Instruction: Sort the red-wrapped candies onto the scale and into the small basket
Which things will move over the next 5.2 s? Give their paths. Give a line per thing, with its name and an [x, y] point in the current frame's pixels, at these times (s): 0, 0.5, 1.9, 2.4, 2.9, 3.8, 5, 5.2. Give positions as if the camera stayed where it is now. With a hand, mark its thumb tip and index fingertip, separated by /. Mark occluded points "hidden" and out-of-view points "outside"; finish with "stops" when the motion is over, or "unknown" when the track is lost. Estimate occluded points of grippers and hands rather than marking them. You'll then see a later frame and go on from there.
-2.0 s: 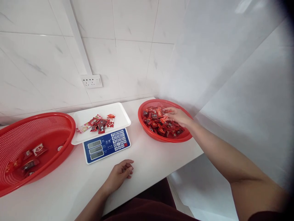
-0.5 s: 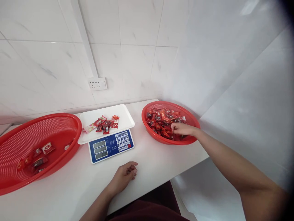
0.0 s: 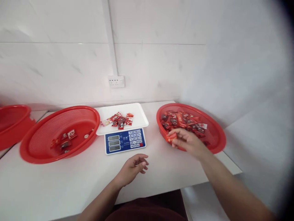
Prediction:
orange-red candy with gold lettering: [171, 138] [138, 157] [117, 154] [137, 168] [138, 169] [137, 164] stops
left hand: [148, 163]/[148, 158] [137, 158]/[136, 157] [116, 152]/[117, 157] [119, 128]/[118, 126] [118, 122]/[118, 119] [135, 165]/[138, 165] [122, 118]/[118, 113] [118, 117]/[120, 113]
right hand: [169, 139]/[167, 135] [137, 161]/[136, 157] [117, 153]/[121, 154] [138, 164]/[141, 166] [139, 165]/[142, 166] [138, 163]/[142, 166] [138, 160]/[141, 164] [139, 158]/[142, 163]

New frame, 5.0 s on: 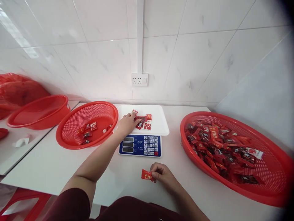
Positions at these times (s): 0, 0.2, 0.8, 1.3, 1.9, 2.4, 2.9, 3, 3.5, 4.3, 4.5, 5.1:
orange-red candy with gold lettering: [147, 176] [149, 174] [150, 171] [148, 169] [151, 164] [151, 166] [150, 161] [145, 163] [148, 164] [134, 124] [139, 115] [139, 112]
red perforated plastic basket: [88, 125] [88, 125] [88, 125] [88, 125] [88, 125] [81, 122] [31, 115] stops
red perforated plastic basket: [39, 112] [39, 112] [39, 112] [39, 112] [39, 112] [39, 112] [39, 112] [39, 112] [39, 112] [39, 112] [39, 112] [79, 112]
left hand: [139, 119]/[136, 113] [136, 118]/[138, 114] [135, 132]/[137, 131] [148, 165]/[146, 175] [126, 143]/[129, 153] [79, 138]/[83, 137] [70, 145]/[61, 143] [104, 146]/[107, 144] [147, 162]/[140, 169] [133, 124]/[131, 120] [137, 115]/[137, 112] [116, 119]/[115, 116]
right hand: [151, 172]/[153, 176] [152, 171]/[154, 176] [153, 168]/[154, 173] [149, 171]/[148, 175] [151, 165]/[156, 177] [153, 166]/[156, 175] [153, 162]/[154, 173] [150, 163]/[150, 173] [150, 166]/[153, 177] [148, 171]/[149, 177] [146, 172]/[148, 178] [144, 176]/[144, 181]

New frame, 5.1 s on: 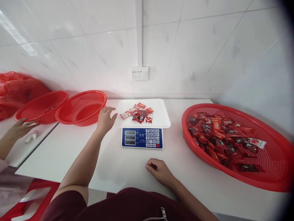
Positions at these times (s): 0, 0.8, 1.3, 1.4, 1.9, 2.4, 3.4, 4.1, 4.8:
left hand: [117, 114]/[117, 110] [127, 108]/[131, 107] [140, 106]/[144, 106] [142, 104]/[145, 105] [145, 104]/[141, 109] [141, 104]/[140, 107] [117, 125]/[118, 128] [123, 118]/[126, 119] [127, 123]/[126, 127]

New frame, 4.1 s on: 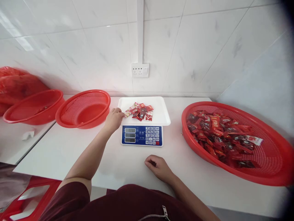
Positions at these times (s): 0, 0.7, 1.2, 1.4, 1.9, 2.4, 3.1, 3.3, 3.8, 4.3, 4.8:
left hand: [123, 116]/[126, 117] [127, 121]/[126, 124] [124, 121]/[125, 121] [124, 119]/[127, 118] [128, 119]/[131, 120] [140, 119]/[141, 110] [133, 112]/[136, 109] [132, 112]/[136, 109] [129, 111]/[131, 107] [131, 112]/[133, 109] [118, 121]/[120, 125]

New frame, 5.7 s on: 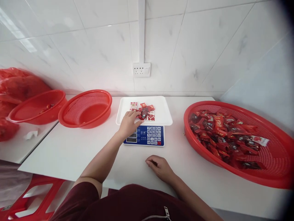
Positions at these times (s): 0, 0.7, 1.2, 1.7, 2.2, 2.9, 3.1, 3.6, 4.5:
bunch of dark red candies: [142, 115] [141, 111] [126, 109] [137, 114] [150, 133] [153, 142] [152, 142] [153, 145] [156, 149]
left hand: [141, 120]/[141, 115] [147, 111]/[146, 110] [128, 106]/[126, 104] [140, 117]/[139, 115] [149, 131]/[146, 137] [152, 139]/[151, 145] [142, 130]/[149, 134] [146, 134]/[152, 137] [154, 147]/[153, 132]
right hand: [148, 161]/[146, 166] [148, 162]/[145, 165] [148, 162]/[146, 166] [148, 162]/[146, 165] [161, 140]/[155, 135] [157, 136]/[158, 140] [158, 137]/[158, 140] [161, 138]/[158, 139] [159, 140]/[160, 141]

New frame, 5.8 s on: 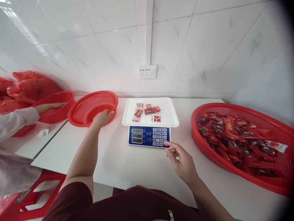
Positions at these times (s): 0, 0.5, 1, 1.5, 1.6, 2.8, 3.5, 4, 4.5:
long pale pink candy packet: [137, 115] [137, 115] [137, 115] [138, 111] [137, 110] [101, 119] stops
small white and red candy: [140, 106] [140, 106] [111, 104] [108, 114] stops
left hand: [113, 111]/[109, 111] [142, 113]/[142, 111] [113, 106]/[113, 103] [134, 119]/[138, 119] [131, 114]/[134, 113] [151, 112]/[154, 105] [150, 111]/[152, 109] [147, 112]/[150, 111] [152, 113]/[152, 109]
right hand: [166, 150]/[163, 145] [164, 152]/[161, 147] [165, 151]/[161, 146] [165, 153]/[161, 149] [165, 153]/[161, 149] [169, 156]/[165, 153] [167, 157]/[162, 155] [166, 158]/[160, 156] [165, 154]/[162, 151]

